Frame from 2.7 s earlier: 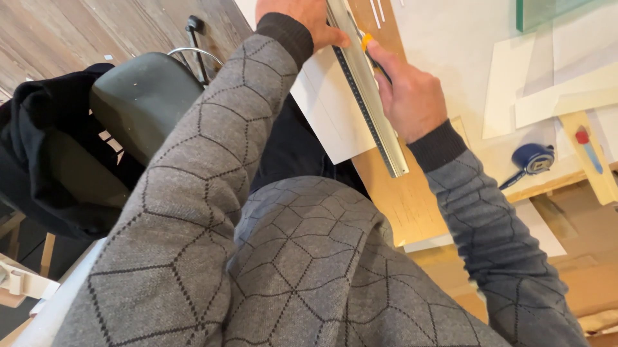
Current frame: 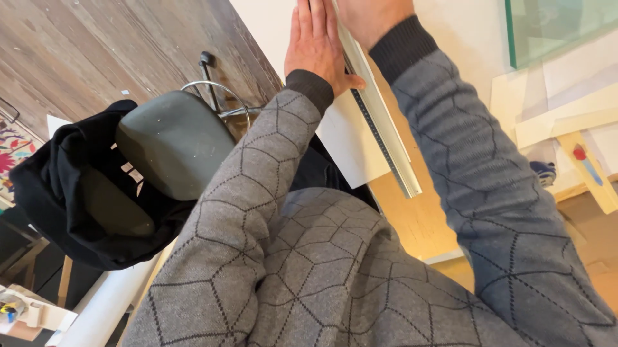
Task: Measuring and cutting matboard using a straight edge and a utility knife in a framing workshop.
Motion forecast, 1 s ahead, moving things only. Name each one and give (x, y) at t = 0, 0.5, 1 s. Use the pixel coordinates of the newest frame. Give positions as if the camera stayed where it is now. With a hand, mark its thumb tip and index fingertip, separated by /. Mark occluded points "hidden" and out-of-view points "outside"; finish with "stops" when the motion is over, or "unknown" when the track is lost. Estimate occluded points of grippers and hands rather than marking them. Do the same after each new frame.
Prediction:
orange and black utility knife: hidden (407, 119) (450, 197)
left hand: (364, 82)/outside (363, 72)/(332, 45) (361, 66)/(333, 45)

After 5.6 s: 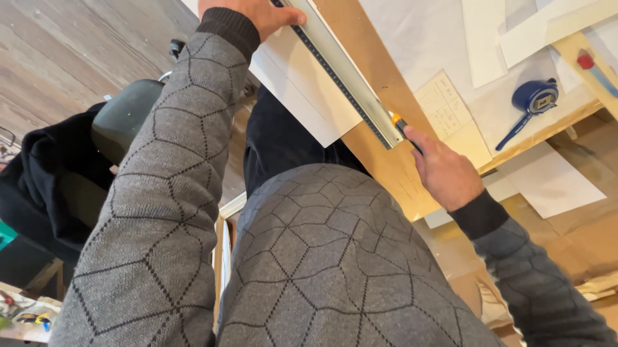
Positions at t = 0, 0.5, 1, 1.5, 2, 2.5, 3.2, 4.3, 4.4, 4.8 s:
orange and black utility knife: (408, 133) (440, 149) (445, 141) stops
long metal straight edge: (303, 13) (300, 18) (285, 1) outside outside outside stops
thin white matboard strip: hidden (334, 44) (326, 32) (314, 9) outside outside (374, 99) (335, 57) (293, 36) (123, 120)
right hand: (413, 155)/(411, 129) (435, 169)/(450, 146) (388, 102)/(393, 101) (378, 97)/(381, 100) (379, 90)/(381, 94) (401, 121)/(405, 126) (352, 50)/(337, 21) (380, 28)/(353, 2) (372, 32)/(354, 9) (438, 92)/(433, 92)

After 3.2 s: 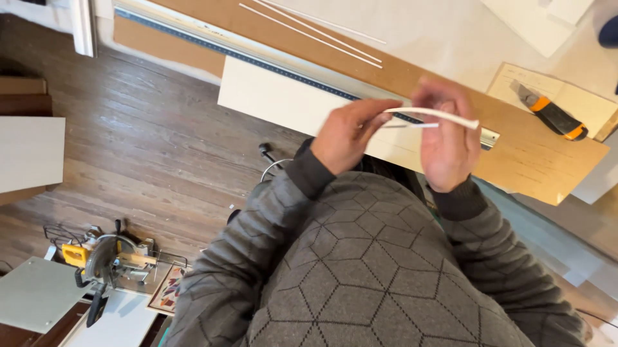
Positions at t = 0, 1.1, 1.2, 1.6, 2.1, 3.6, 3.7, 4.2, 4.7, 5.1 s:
long metal straight edge: (302, 73) (302, 73) (302, 73) (302, 73) (302, 73) (324, 76) (328, 77) (331, 80) (315, 77) (313, 77)
thin white matboard strip: (468, 123) (417, 108) (371, 107) (262, 218) (226, 160) hidden hidden hidden hidden hidden
left hand: (389, 117)/(395, 103) (366, 159)/(377, 166) (338, 167)/(351, 166) (279, 227)/(275, 222) (258, 158)/(250, 160) (255, 68)/(235, 27) (252, 66)/(232, 27) (251, 66)/(228, 30) stops
right hand: (440, 104)/(418, 92) (454, 80)/(423, 74) (445, 83)/(420, 74) (520, 82)/(514, 83) (547, 103)/(542, 103) (441, 138)/(463, 122) (440, 138)/(463, 123) (438, 139)/(463, 126) stops

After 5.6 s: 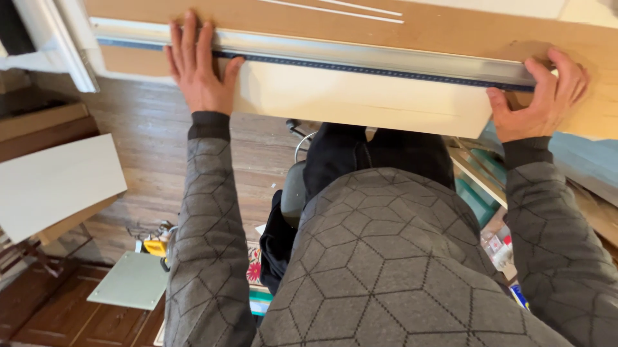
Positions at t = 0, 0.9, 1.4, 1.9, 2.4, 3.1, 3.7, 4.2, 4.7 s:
long metal straight edge: (323, 56) (311, 55) (310, 55) (310, 55) (310, 54) (309, 54) (327, 56) stops
right hand: (494, 94)/(528, 70) (495, 89)/(538, 66) (495, 88)/(536, 66) (495, 88)/(536, 67) (495, 88)/(535, 67) (497, 89)/(536, 64) (503, 96)/(534, 76) stops

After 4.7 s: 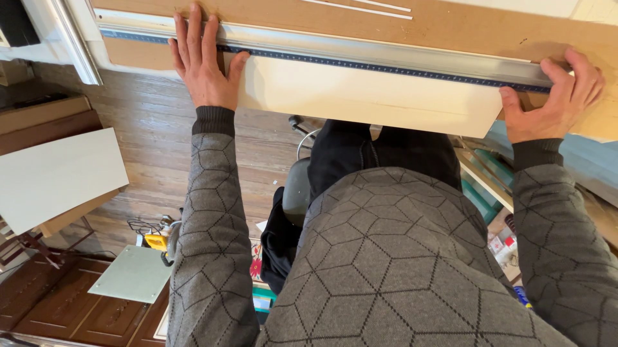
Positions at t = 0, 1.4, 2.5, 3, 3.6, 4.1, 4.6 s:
long metal straight edge: (328, 52) (326, 52) (333, 51) (327, 52) (359, 55) (375, 50) (388, 53)
left hand: (249, 54)/(212, 18) (247, 56)/(212, 19) (249, 54)/(213, 18) (254, 57)/(225, 22) (353, 47)/(308, 36) (373, 39)/(351, 46) (404, 51)/(325, 34)
right hand: (512, 99)/(542, 77) (512, 98)/(541, 77) (387, 98)/(396, 64) (368, 96)/(374, 49) (483, 49)/(487, 34) outside outside

